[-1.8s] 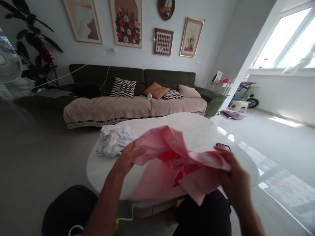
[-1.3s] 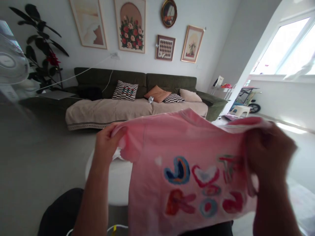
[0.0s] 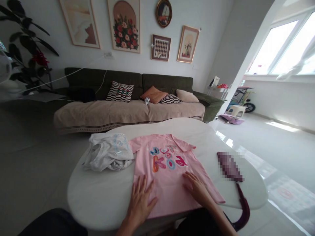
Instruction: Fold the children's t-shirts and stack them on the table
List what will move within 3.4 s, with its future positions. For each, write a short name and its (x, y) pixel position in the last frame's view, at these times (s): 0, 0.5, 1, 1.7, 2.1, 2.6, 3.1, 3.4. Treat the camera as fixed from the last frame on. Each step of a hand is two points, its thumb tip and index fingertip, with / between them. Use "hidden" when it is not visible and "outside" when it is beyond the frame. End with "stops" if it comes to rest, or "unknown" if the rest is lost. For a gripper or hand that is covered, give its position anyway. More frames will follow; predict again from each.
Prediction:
left hand: (155, 197)/(154, 180) (154, 197)/(154, 180) (154, 197)/(154, 180) (156, 196)/(155, 179) (154, 198)/(153, 181) (133, 219)/(139, 210) (135, 202)/(135, 206) (132, 196)/(134, 196)
right hand: (184, 183)/(183, 174) (186, 151)/(185, 149) (170, 157)/(171, 150) (164, 178)/(165, 164) (200, 191)/(200, 180) (217, 193)/(218, 194) (222, 187)/(218, 179) (221, 182)/(217, 178)

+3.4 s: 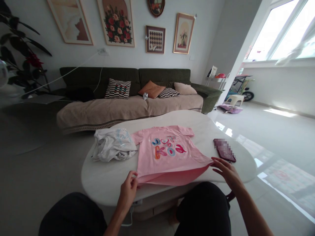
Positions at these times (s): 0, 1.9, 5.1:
pink children's t-shirt with colorful letters: (170, 155) (175, 127) (173, 155)
left hand: (138, 178)/(139, 178) (139, 142)/(144, 136) unknown

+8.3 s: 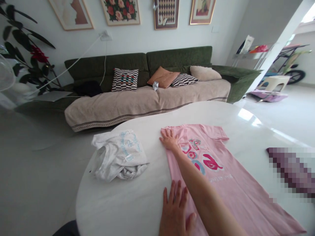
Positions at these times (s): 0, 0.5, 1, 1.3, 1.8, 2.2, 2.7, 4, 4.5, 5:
pink children's t-shirt with colorful letters: (213, 174) (212, 172) (216, 176) (218, 177) (198, 185) (194, 180) (191, 175) (186, 187) (185, 186) (184, 185)
left hand: (191, 218)/(189, 188) (196, 218)/(189, 188) (197, 219)/(191, 189) (198, 220)/(190, 189) (170, 204)/(170, 186) (178, 144)/(177, 136) (189, 139)/(186, 132) (176, 130)/(176, 131) (170, 133)/(169, 133) (171, 134)/(169, 135)
right hand: (160, 138)/(162, 131) (173, 148)/(175, 140) (191, 146)/(188, 145) (181, 150)/(180, 142) (172, 154)/(172, 144) (213, 142)/(214, 141) (208, 133)/(208, 136) outside/(234, 217) outside/(216, 216) outside/(211, 221)

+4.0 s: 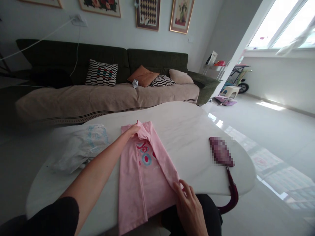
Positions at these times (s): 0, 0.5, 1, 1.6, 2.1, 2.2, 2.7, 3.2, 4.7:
pink children's t-shirt with colorful letters: (145, 169) (145, 169) (145, 169) (144, 168) (144, 165) (144, 165) (144, 164) (145, 167) (135, 175)
left hand: (144, 125)/(145, 125) (139, 127)/(139, 127) (140, 128)/(140, 129) (151, 133)/(149, 126) (159, 134)/(153, 125) (157, 132)/(153, 125) (155, 130)/(152, 124) (156, 132)/(152, 126) outside/(123, 210)
right hand: (183, 198)/(173, 184) (174, 208)/(160, 185) (166, 205)/(157, 190) (167, 206)/(157, 190) (160, 191)/(156, 180) (156, 162)/(155, 155) (154, 164)/(156, 151) unknown

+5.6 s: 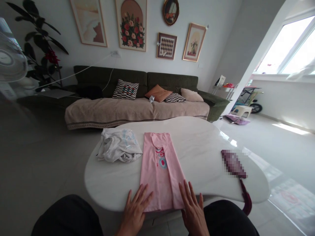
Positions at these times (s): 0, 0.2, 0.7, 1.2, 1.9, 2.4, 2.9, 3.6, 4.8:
pink children's t-shirt with colorful letters: (161, 168) (161, 168) (162, 169) (165, 190) (164, 179) (163, 179) (163, 177) (166, 176) (165, 176)
left hand: (135, 213)/(154, 193) (135, 213)/(154, 193) (135, 213)/(154, 194) (146, 186)/(145, 187) (149, 155)/(148, 157) (147, 154)/(147, 156) (145, 153)/(146, 154) unknown
right hand: (191, 208)/(181, 186) (191, 207)/(179, 185) (189, 203)/(176, 185) (194, 187)/(191, 182) (176, 157)/(176, 156) (177, 156)/(177, 159) (177, 154)/(175, 155) (187, 181)/(184, 181) (184, 187)/(176, 184)

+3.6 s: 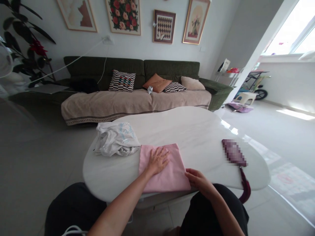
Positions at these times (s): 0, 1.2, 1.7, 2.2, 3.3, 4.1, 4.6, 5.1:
right hand: (185, 173)/(182, 173) (181, 179)/(174, 176) (172, 159)/(172, 152) (162, 156)/(165, 148) (153, 154)/(153, 146) stops

